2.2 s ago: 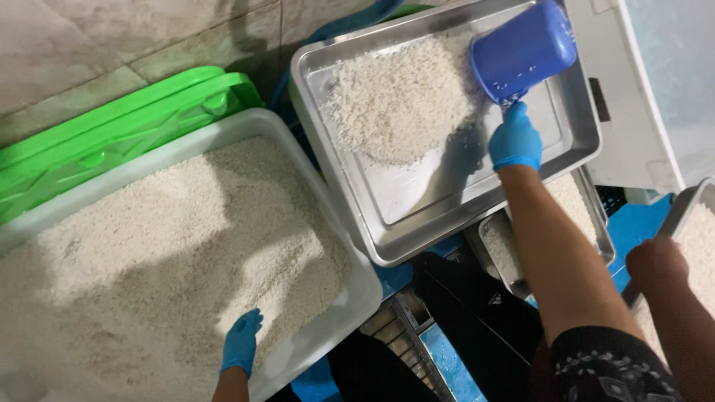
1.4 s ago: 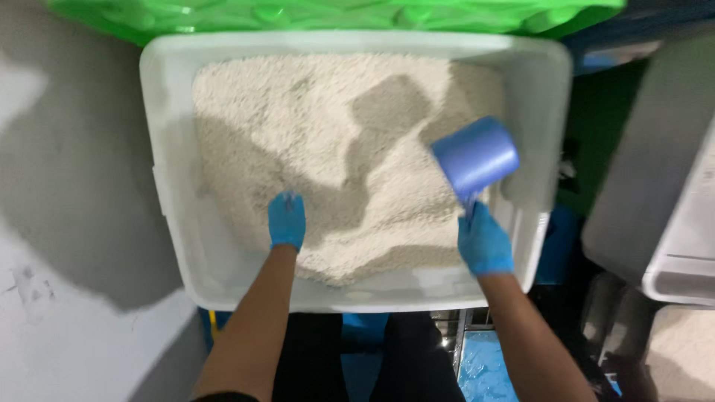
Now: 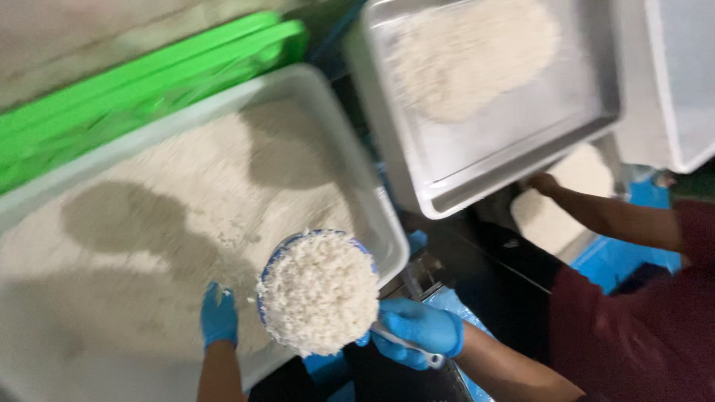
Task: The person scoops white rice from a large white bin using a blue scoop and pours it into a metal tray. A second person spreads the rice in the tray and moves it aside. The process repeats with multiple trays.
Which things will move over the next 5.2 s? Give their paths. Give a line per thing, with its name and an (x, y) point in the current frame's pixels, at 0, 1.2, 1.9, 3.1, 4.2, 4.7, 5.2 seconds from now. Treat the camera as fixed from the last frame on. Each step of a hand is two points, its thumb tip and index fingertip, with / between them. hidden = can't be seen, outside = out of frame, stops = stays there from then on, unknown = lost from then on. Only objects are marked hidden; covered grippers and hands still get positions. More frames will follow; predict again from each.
blue plastic scoop: (320, 293) (643, 44) (270, 246) (562, 110) (300, 159) (218, 213) (220, 261)
left hand: (236, 283)/(230, 273) (267, 265)/(257, 260) (173, 272)/(170, 271) (279, 268)/(279, 266) (190, 287)/(200, 298) (100, 243)/(66, 247) (182, 262)/(179, 250)
right hand: (392, 314)/(365, 339) (568, 115)/(628, 87) (250, 275)/(259, 256) (534, 201)/(533, 192) (296, 200)/(305, 181) (198, 250)/(214, 232) (229, 277)/(238, 293)

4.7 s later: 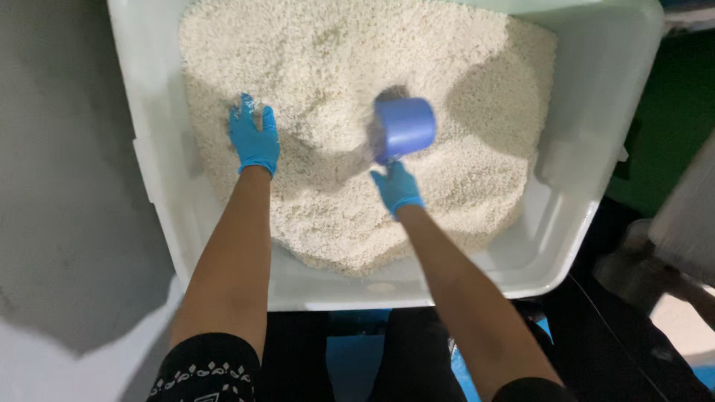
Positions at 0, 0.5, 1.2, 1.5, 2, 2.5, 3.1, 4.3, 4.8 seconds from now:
blue plastic scoop: (403, 127) (373, 180) (443, 259) (454, 265) (465, 264) (522, 291) outside (514, 166) (390, 189)
left hand: (278, 85)/(239, 66) (352, 161)/(345, 143) (365, 195)/(358, 189) (402, 232)/(401, 235) (411, 188)/(418, 199) (416, 228)/(407, 212) (417, 222)/(412, 220) (309, 194)/(270, 182) (303, 162)/(299, 161)
right hand: (361, 156)/(379, 144) (375, 205)/(368, 224) (470, 307)/(454, 313) (482, 314)/(465, 315) (490, 310)/(473, 311) (567, 357)/(532, 352) outside (511, 218)/(526, 203) (361, 211)/(369, 219)

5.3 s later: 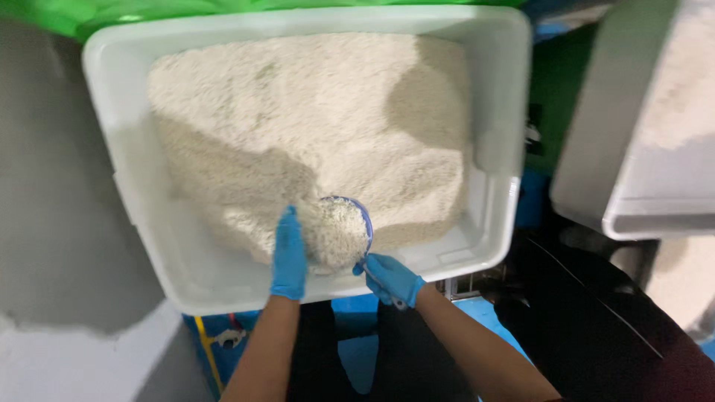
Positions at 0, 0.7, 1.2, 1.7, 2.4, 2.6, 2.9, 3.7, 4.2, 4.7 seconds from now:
blue plastic scoop: (341, 231) (673, 195) outside outside (346, 216) (337, 238) (351, 209) outside outside (414, 177)
left hand: (292, 216)/(293, 202) (390, 225)/(387, 221) (379, 218)/(379, 220) (322, 216)/(300, 208) (269, 209)/(266, 210) (269, 221)/(291, 218) (260, 209)/(282, 211) (334, 204)/(328, 200) (389, 233)/(385, 234) (322, 214)/(317, 212)
right hand: (365, 256)/(357, 273) (667, 272)/(642, 254) outside (696, 213)/outside (319, 247)/(334, 243) (354, 271)/(354, 272) (373, 254)/(371, 254) (702, 295)/(678, 270) outside (418, 208)/(422, 203)

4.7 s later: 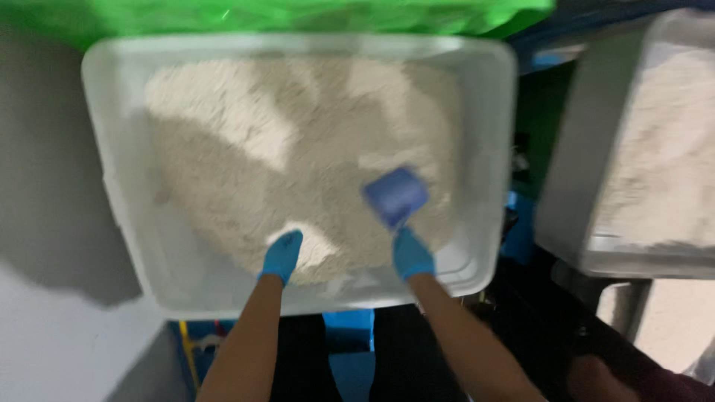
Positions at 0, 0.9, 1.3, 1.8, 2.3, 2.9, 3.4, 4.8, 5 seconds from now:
blue plastic scoop: (395, 197) (325, 196) (320, 237) (387, 267) (657, 193) outside outside (320, 261) (347, 275)
left hand: (305, 225)/(302, 224) (235, 173)/(241, 174) (275, 224)/(280, 211) (280, 220)/(268, 212) (358, 238)/(362, 235) (373, 237)/(364, 237) (327, 246)/(317, 235) (270, 242)/(273, 224) (242, 222)/(262, 218)
right hand: (397, 226)/(402, 222) (300, 224)/(311, 232) (332, 258)/(326, 273) (445, 319)/(417, 331) (668, 283)/(623, 274) outside outside (344, 288)/(341, 305) (391, 313)/(371, 325)

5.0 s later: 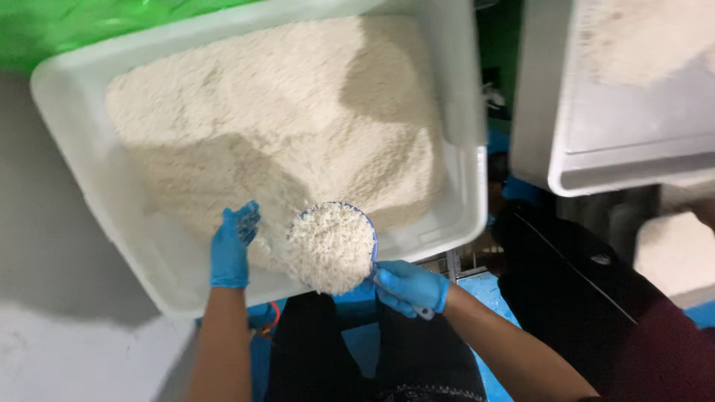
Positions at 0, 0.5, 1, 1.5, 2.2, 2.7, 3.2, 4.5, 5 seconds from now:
blue plastic scoop: (334, 246) (609, 155) outside outside (309, 168) (342, 211) (668, 137) (428, 64) (306, 122)
left hand: (230, 215)/(249, 208) (315, 202)/(302, 193) (350, 216)/(346, 214) (317, 208)/(318, 202) (236, 157)/(235, 161) (270, 203)/(290, 207) (325, 194)/(321, 197) (232, 175)/(231, 174) (191, 107)/(175, 99)
right hand: (381, 273)/(367, 289) (640, 256)/(589, 235) (700, 153)/outside outside (280, 189)/(297, 183) (370, 251)/(368, 248) (638, 233)/(615, 221) (410, 105)/(428, 82) (278, 151)/(293, 148)

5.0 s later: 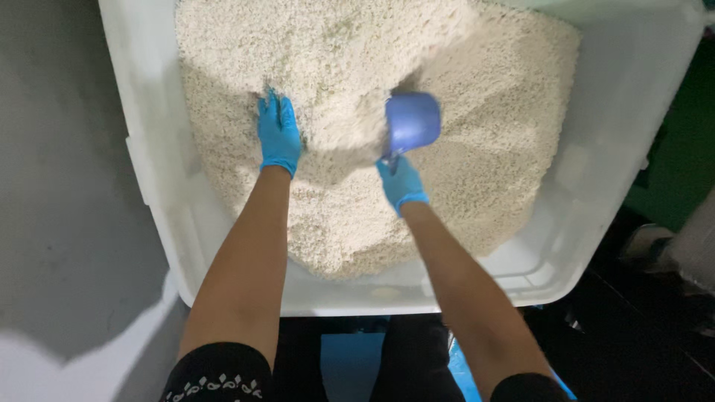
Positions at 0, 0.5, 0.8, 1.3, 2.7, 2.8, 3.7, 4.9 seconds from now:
blue plastic scoop: (411, 123) (379, 205) (431, 275) outside (664, 205) (518, 174) (366, 221) outside
left hand: (293, 69)/(268, 50) (356, 202)/(349, 176) (315, 193)/(336, 200) (387, 188)/(366, 171) (351, 227)/(343, 223) (338, 214)/(327, 211) (345, 219)/(335, 200) (402, 236)/(398, 232)
right hand: (369, 149)/(381, 148) (393, 235)/(374, 253) (487, 328)/(450, 334) outside (606, 260)/(646, 244) (510, 229)/(523, 214) (371, 252)/(364, 269) outside

